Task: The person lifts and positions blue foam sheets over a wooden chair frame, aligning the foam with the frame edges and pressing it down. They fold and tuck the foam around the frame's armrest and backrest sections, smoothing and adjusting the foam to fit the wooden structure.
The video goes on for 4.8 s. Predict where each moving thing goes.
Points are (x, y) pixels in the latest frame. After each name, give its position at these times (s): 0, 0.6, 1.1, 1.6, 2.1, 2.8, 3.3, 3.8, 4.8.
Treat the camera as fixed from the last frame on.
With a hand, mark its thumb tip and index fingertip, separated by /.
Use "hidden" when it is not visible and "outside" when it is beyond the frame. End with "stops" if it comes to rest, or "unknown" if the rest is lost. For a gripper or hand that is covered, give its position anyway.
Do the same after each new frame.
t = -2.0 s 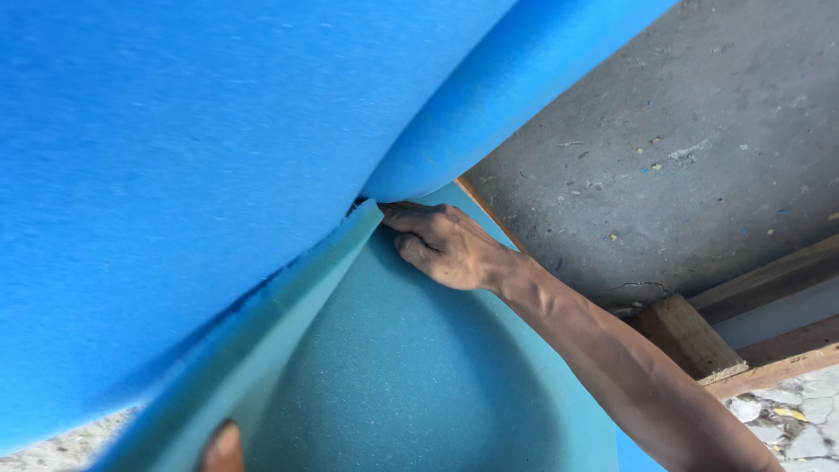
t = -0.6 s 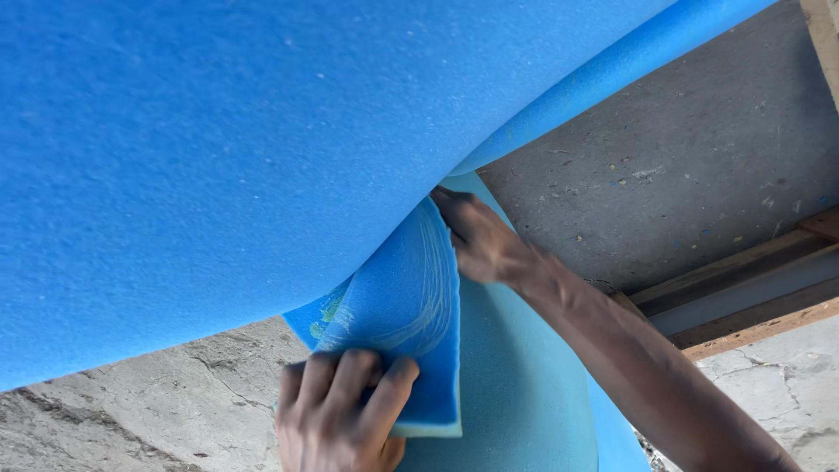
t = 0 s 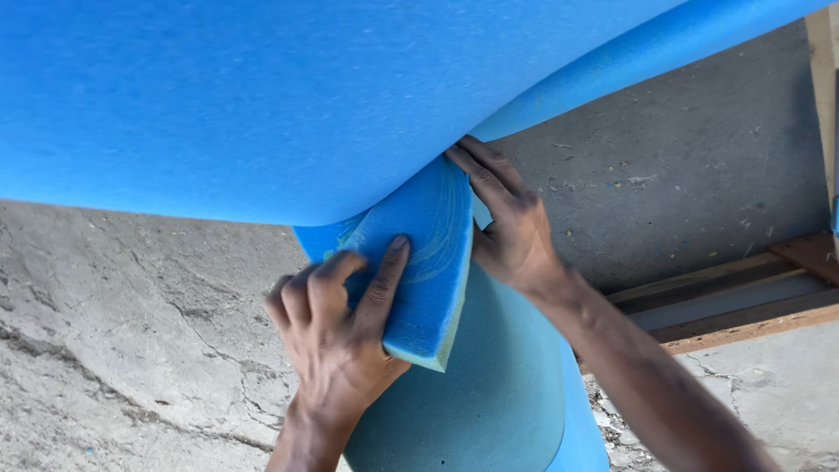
teal foam sheet with blue end: (472, 380) (448, 383) (437, 396) (428, 402) (442, 412) (440, 387) (446, 365) (452, 346) (451, 341)
left hand: (439, 314)/(394, 246) (379, 244)/(357, 209) (390, 244)/(372, 222) (359, 209)/(375, 204) (366, 225)/(349, 212) (352, 185)/(332, 145) (337, 168)/(325, 151) (315, 169)/(308, 152) (302, 165)/(307, 161)
right hand: (439, 212)/(452, 145) (421, 232)/(414, 169) (409, 217)/(396, 192) (410, 232)/(410, 182) (401, 243)/(406, 200) (400, 236)/(394, 193) (424, 210)/(417, 158) (445, 151)/(455, 119) (454, 133)/(448, 118)

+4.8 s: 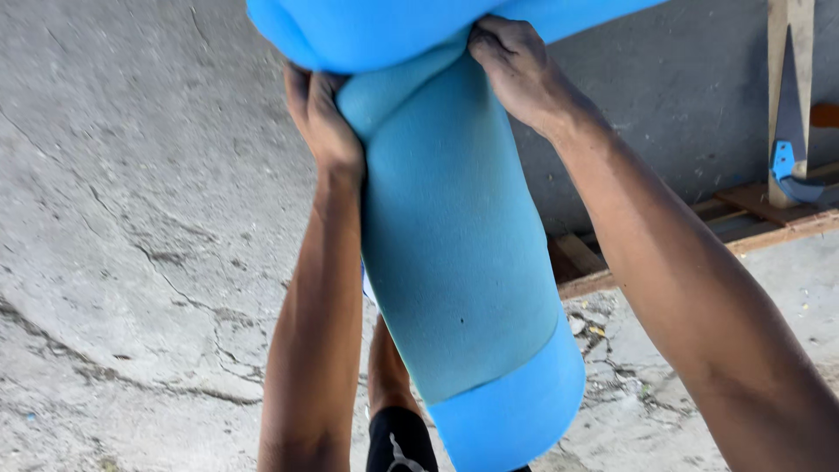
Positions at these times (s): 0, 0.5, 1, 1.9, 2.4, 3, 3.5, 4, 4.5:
teal foam sheet with blue end: (456, 249) (466, 265) (472, 271) (457, 271) (491, 248) (500, 286) (507, 294) (485, 335) (486, 332)
left hand: (320, 66)/(326, 63) (337, 130)/(312, 117) (437, 295)/(428, 283) (421, 327)/(433, 314) (444, 304)/(479, 295) (470, 314)/(486, 291) (476, 304)/(490, 282) (467, 401)/(468, 375) (451, 364)/(458, 351)

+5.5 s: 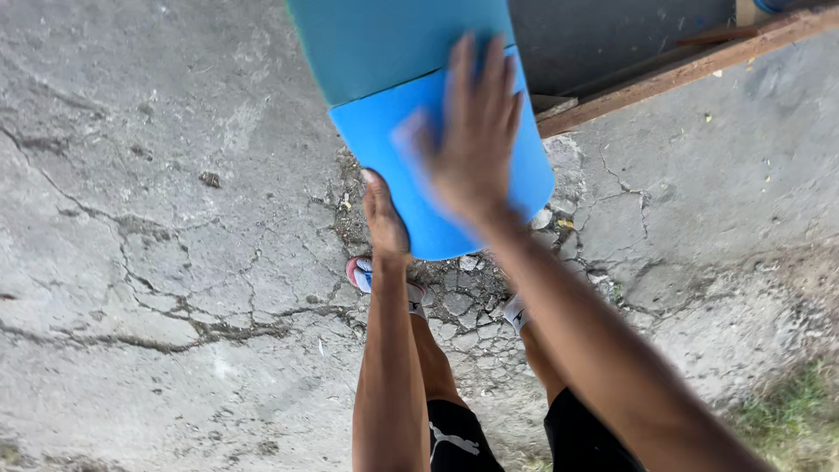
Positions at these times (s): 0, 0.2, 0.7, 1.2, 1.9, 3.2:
teal foam sheet with blue end: (406, 46) (402, 54) (350, 53) (407, 150) (432, 142) (430, 49)
left hand: (364, 174)/(396, 156) (353, 179)/(379, 161) (299, 188)/(320, 172) (358, 190)/(318, 161) (320, 151)/(327, 146) (310, 75)/(317, 67)
right hand: (419, 109)/(469, 38) (366, 156)/(415, 77) (536, 119)/(537, 63) (539, 100)/(508, 90) (523, 89)/(507, 86) (565, 64)/(543, 32)

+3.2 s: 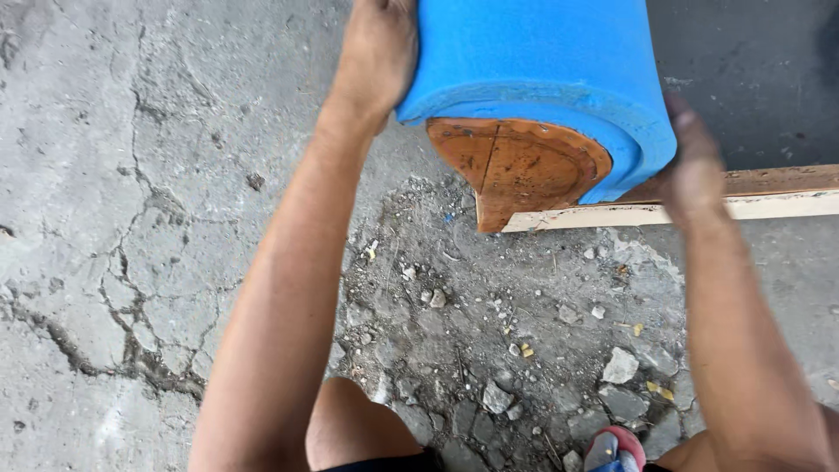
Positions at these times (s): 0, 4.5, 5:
teal foam sheet with blue end: (531, 39) (519, 40) outside
left hand: outside/(410, 6) outside/(456, 3) outside
right hand: (688, 111)/(657, 92) outside unknown

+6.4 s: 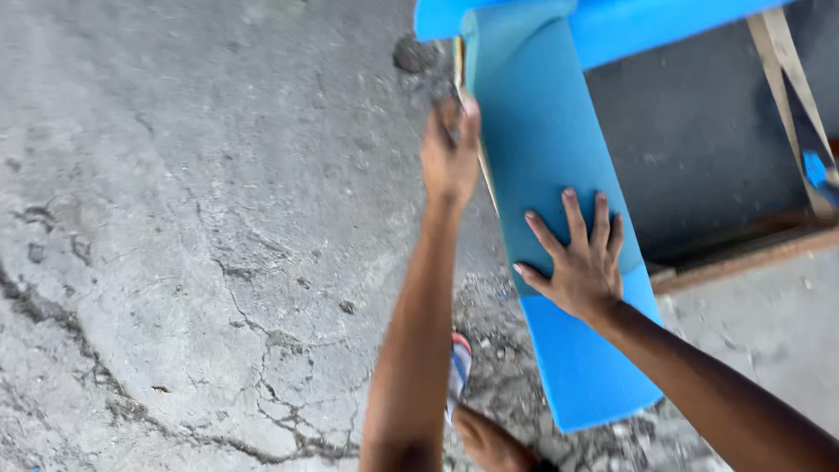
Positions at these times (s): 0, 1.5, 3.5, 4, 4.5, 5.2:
teal foam sheet with blue end: (551, 190) (562, 185) (561, 176) (556, 169) (556, 175) (559, 200)
large blue foam sheet: (452, 13) (452, 13) (440, 30) (445, 28) (422, 18) outside
left hand: (474, 106)/(455, 104) (550, 107)/(524, 71) (519, 69)/(496, 62) (513, 55)/(496, 74) (507, 48)/(483, 30) (486, 51)/(459, 37)
right hand: (521, 269)/(528, 214) (605, 104)/(570, 68) (467, 44)/(470, 37) (481, 33)/(446, 39) (468, 40)/(459, 23) (550, 70)/(545, 46)

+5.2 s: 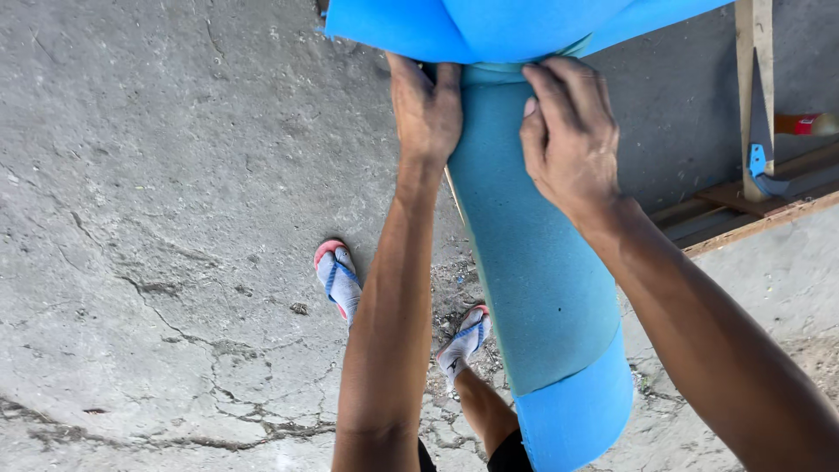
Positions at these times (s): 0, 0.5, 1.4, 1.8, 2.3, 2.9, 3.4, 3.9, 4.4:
teal foam sheet with blue end: (540, 262) (550, 266) (562, 264) (561, 269) (545, 264) (572, 243) (612, 231) (627, 260) (618, 253)
large blue foam sheet: (505, 26) (505, 26) (505, 26) (505, 26) (505, 26) (505, 26) (505, 26) outside outside
left hand: (449, 49)/(410, 20) (437, 62)/(422, 38) (459, 53)/(417, 17) (456, 55)/(420, 22) (454, 62)/(418, 30) (468, 92)/(428, 73) (387, 207)/(359, 207) (495, 129)/(490, 122) (448, 136)/(443, 132)
right hand: (537, 105)/(533, 76) (520, 113)/(510, 59) (505, 122)/(507, 71) (498, 114)/(497, 58) (518, 66)/(519, 53) (542, 94)/(529, 72) (488, 131)/(492, 103) (416, 138)/(421, 124) (408, 134)/(410, 136)

